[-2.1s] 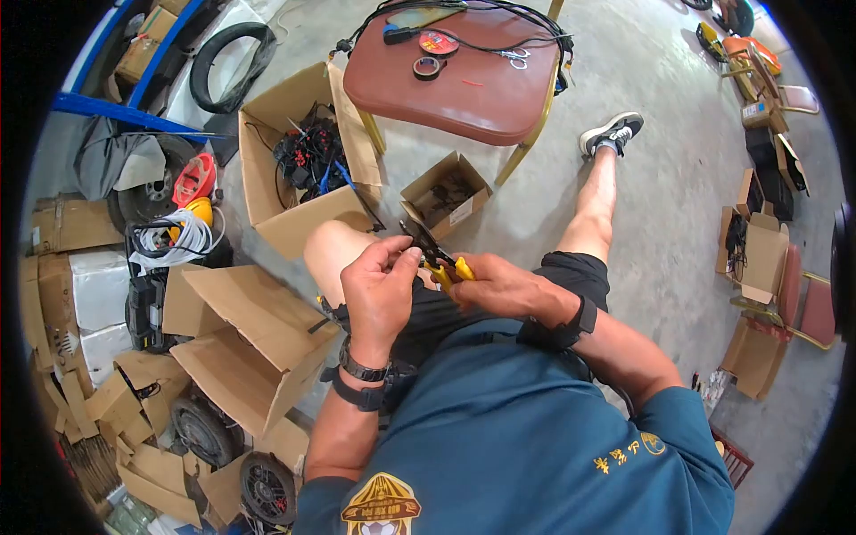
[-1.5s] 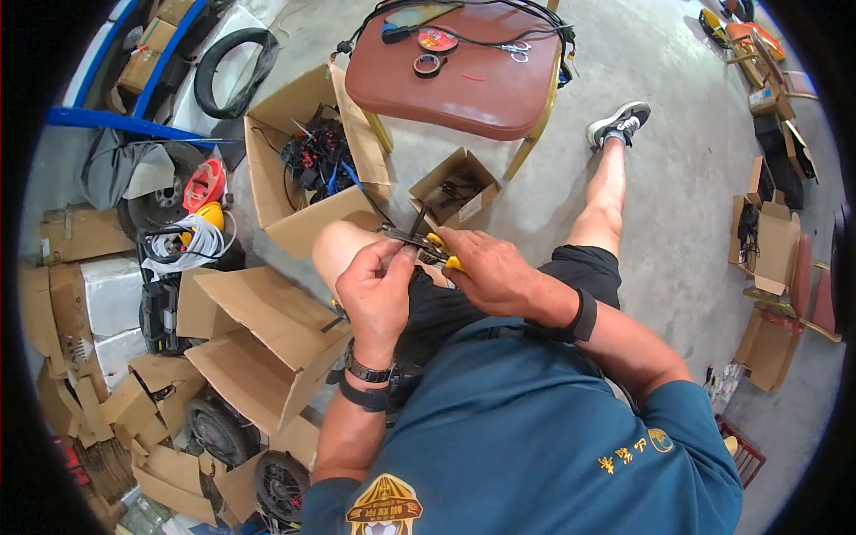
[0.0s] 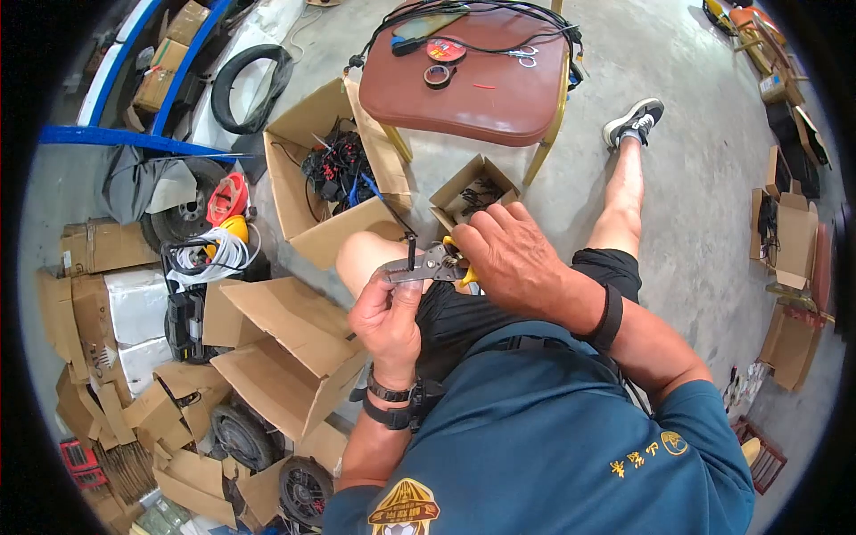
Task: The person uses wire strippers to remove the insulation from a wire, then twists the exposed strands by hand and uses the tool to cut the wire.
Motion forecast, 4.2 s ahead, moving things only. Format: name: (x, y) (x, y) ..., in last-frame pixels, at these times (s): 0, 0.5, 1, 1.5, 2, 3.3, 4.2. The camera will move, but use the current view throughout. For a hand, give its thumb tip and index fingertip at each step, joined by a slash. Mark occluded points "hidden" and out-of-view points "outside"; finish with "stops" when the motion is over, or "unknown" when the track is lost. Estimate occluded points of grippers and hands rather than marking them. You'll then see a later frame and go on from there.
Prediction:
yellow-handled wire strippers: (439, 263) (439, 282) (434, 273) (434, 288) (438, 272) (443, 284) (478, 297)
black cable: (411, 257) (420, 284) (409, 268) (412, 297) (410, 268) (431, 281) (465, 295)
left hand: (412, 276)/(413, 269) (415, 306)/(422, 294) (407, 289)/(410, 276) (400, 312)/(415, 298) (409, 286)/(413, 278) (415, 301)/(419, 285) (452, 300)/(457, 296)
right hand: (472, 256)/(474, 247) (468, 267)/(463, 253) (466, 267)/(463, 250) (459, 273)/(450, 254) (469, 268)/(468, 255) (474, 280)/(458, 248) (466, 330)/(448, 284)

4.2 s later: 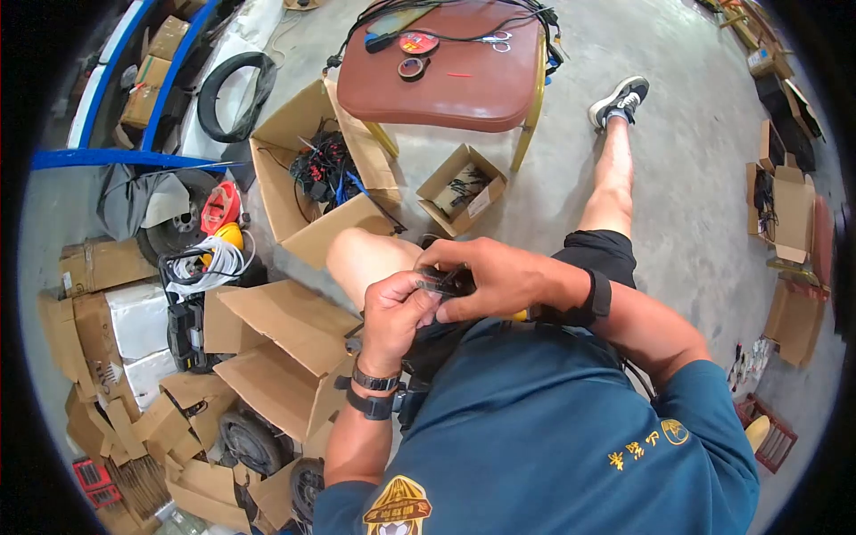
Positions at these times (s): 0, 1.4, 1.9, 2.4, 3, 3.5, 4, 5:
yellow-handled wire strippers: (457, 284) hidden (496, 226) (531, 250) (561, 221) (559, 202) (504, 259) (544, 240)
black cable: (441, 281) (305, 284) (307, 259) (279, 107) outside outside hidden hidden
left hand: (433, 289)/(438, 284) (324, 284)/(331, 292) (323, 285)/(333, 304) (268, 150)/(268, 142) (465, 2)/outside (514, 80)/(510, 76) (505, 231)/(504, 221) (435, 211)/(434, 200)
right hand: (448, 318)/(428, 272) (453, 308)/(445, 291) (488, 182)/(475, 189) (524, 204)/(514, 212) (553, 186)/(542, 194) (556, 167)/(544, 175) (497, 201)/(485, 210) (556, 194)/(539, 207)

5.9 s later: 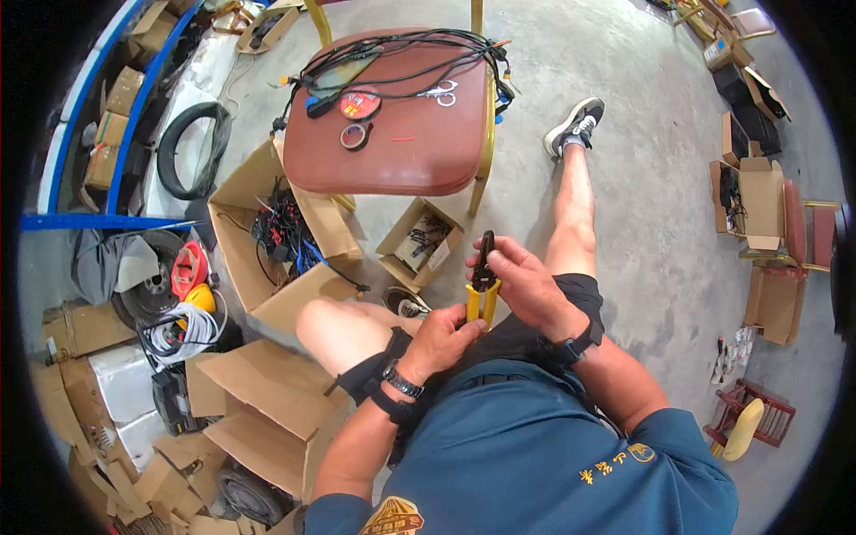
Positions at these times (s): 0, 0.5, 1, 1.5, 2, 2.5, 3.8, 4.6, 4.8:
yellow-handled wire strippers: (483, 278) (507, 258) (511, 255) (519, 254) (518, 263) (525, 261) (520, 300) (480, 320) (474, 313)
black cable with blue connector: (399, 96) (399, 96) (399, 96) (399, 96) (399, 96) (450, 73) (419, 304) (410, 298) (393, 295)
left hand: (483, 327)/(482, 327) (356, 155)/(349, 158) (385, 89)/(385, 79) (407, 71)/(408, 68) (361, 46)/(369, 42) (460, 69)/(454, 64) (420, 329)/(417, 319) (401, 329)/(407, 314) (382, 321)/(395, 309)
right hand: (493, 254)/(478, 249) (498, 251)/(496, 252) (503, 251)/(499, 254) (512, 247)/(505, 250) (510, 256)/(503, 259) (519, 255)/(512, 258) (511, 322)/(501, 264) (479, 326)/(465, 312) (468, 339)/(457, 326)

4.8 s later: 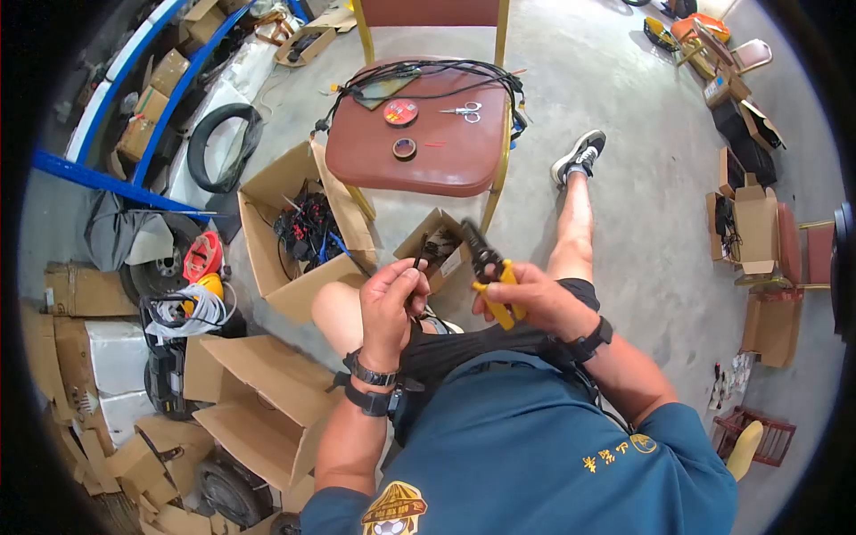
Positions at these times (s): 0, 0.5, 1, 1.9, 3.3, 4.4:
yellow-handled wire strippers: (491, 272) (469, 276) (466, 267) (458, 265) (451, 274) (456, 273)
left hand: (411, 271)/(423, 264) (427, 264)/(434, 264) (435, 266)/(440, 267) (434, 272)/(442, 265) (425, 276)/(434, 278) (429, 272)/(436, 271)
right hand: (485, 293)/(475, 286) (475, 296)/(477, 295) (482, 279)/(477, 262) (488, 273)/(473, 240) (481, 286)/(471, 259) (476, 288)/(468, 262)

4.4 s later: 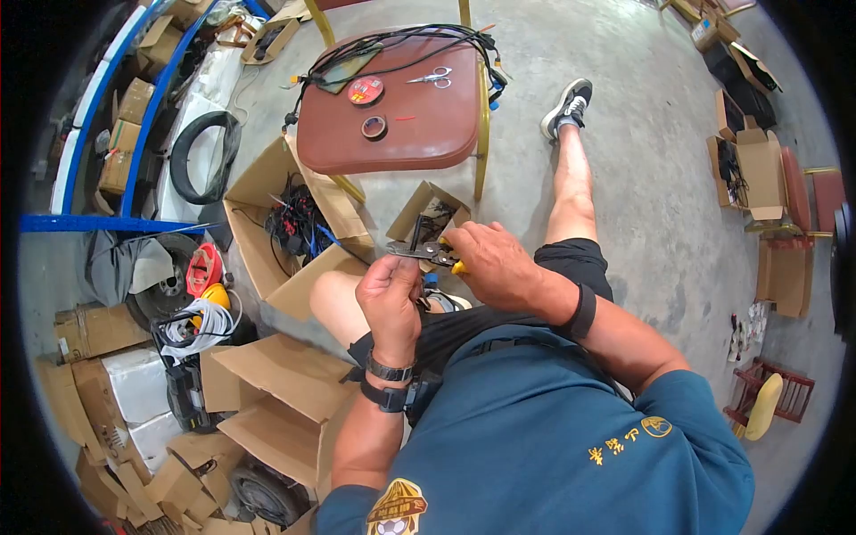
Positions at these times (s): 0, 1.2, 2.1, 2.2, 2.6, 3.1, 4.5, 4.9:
yellow-handled wire strippers: (440, 254) (432, 274) (434, 259) (434, 261) (437, 269) (432, 247) (433, 241) (438, 254)
black cable with blue connector: (412, 251) (411, 278) (417, 263) (419, 265) (419, 276) (410, 243) (403, 237) (419, 260)
left hand: (408, 258)/(415, 257) (398, 295)/(411, 290) (408, 279)/(415, 266) (410, 277)/(418, 271) (406, 291)/(418, 285) (404, 255)/(410, 252) (401, 244)/(408, 244) (411, 271)/(416, 264)
right hand: (464, 267)/(451, 241) (444, 260)/(426, 239) (453, 250)/(433, 227) (453, 251)/(433, 228) (451, 253)/(440, 238) (464, 254)/(449, 234) (464, 249)/(459, 234) (457, 250)/(439, 225)

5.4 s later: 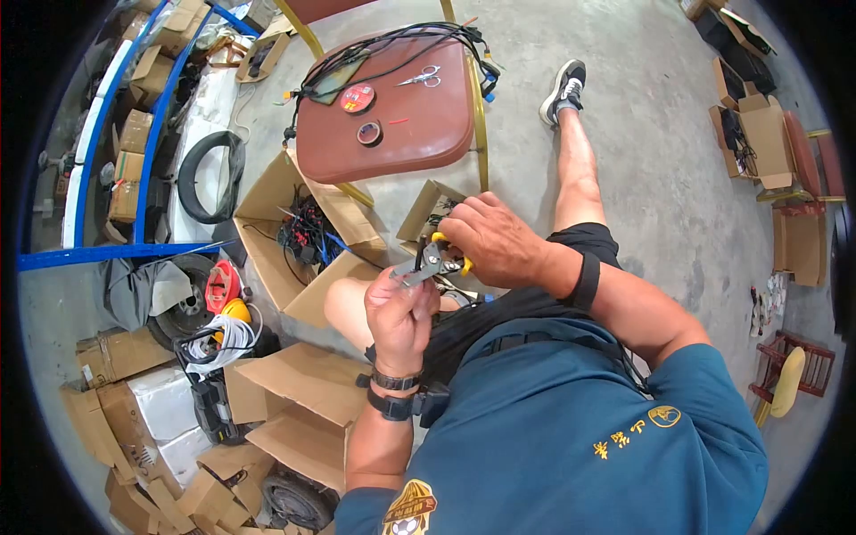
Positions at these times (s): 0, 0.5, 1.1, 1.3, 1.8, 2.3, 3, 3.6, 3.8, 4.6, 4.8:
yellow-handled wire strippers: (440, 259) (440, 247) (443, 262) (446, 265) (442, 243) (451, 268) (436, 279) (439, 274) (438, 275) (456, 255) (445, 260)
black cable with blue connector: (417, 263) (420, 246) (436, 275) (431, 275) (415, 247) (441, 257) (403, 275) (410, 275) (418, 275) (426, 260) (408, 253)
left hand: (412, 278)/(421, 276) (414, 258)/(421, 257) (421, 290)/(433, 284) (418, 289)/(431, 284) (415, 256)/(422, 253) (432, 269)/(436, 264) (401, 281)/(409, 274) (409, 285)/(415, 277) (414, 291)/(419, 275) (424, 261)/(431, 266) (415, 260)/(426, 260)
right hand: (460, 248)/(449, 234) (468, 251)/(448, 229) (452, 248)/(431, 226) (455, 253)/(442, 236) (471, 240)/(457, 221) (453, 289)/(438, 243) (470, 283)/(441, 241) (476, 275)/(439, 234) (471, 269)/(433, 231) (459, 295)/(442, 233) (446, 311)/(407, 239)

